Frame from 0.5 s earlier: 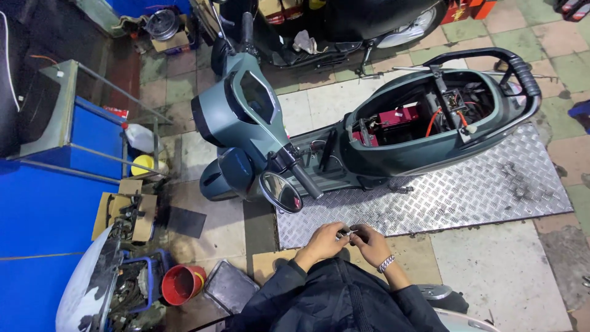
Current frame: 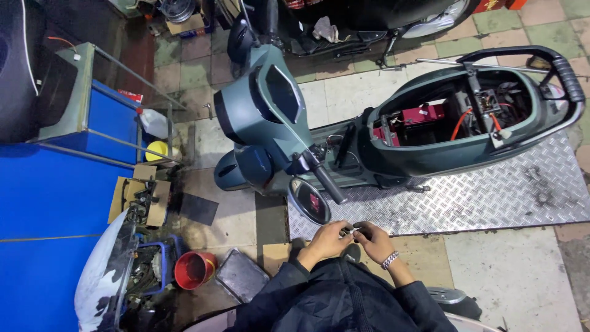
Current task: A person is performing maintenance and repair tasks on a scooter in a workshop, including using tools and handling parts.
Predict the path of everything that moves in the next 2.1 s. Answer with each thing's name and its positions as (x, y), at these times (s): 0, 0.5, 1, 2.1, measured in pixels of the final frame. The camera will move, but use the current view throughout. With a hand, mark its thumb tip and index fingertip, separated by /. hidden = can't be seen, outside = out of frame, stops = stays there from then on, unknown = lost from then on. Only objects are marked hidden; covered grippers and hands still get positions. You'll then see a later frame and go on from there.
small metal part: (353, 231) hidden hidden (559, 232)
left hand: (351, 236)/(353, 228) (315, 235)/(320, 220) (325, 230)/(321, 226) (565, 236)/(556, 231)
right hand: (352, 232)/(354, 225) (315, 222)/(323, 210) (317, 225)/(322, 212) (553, 233)/(548, 229)

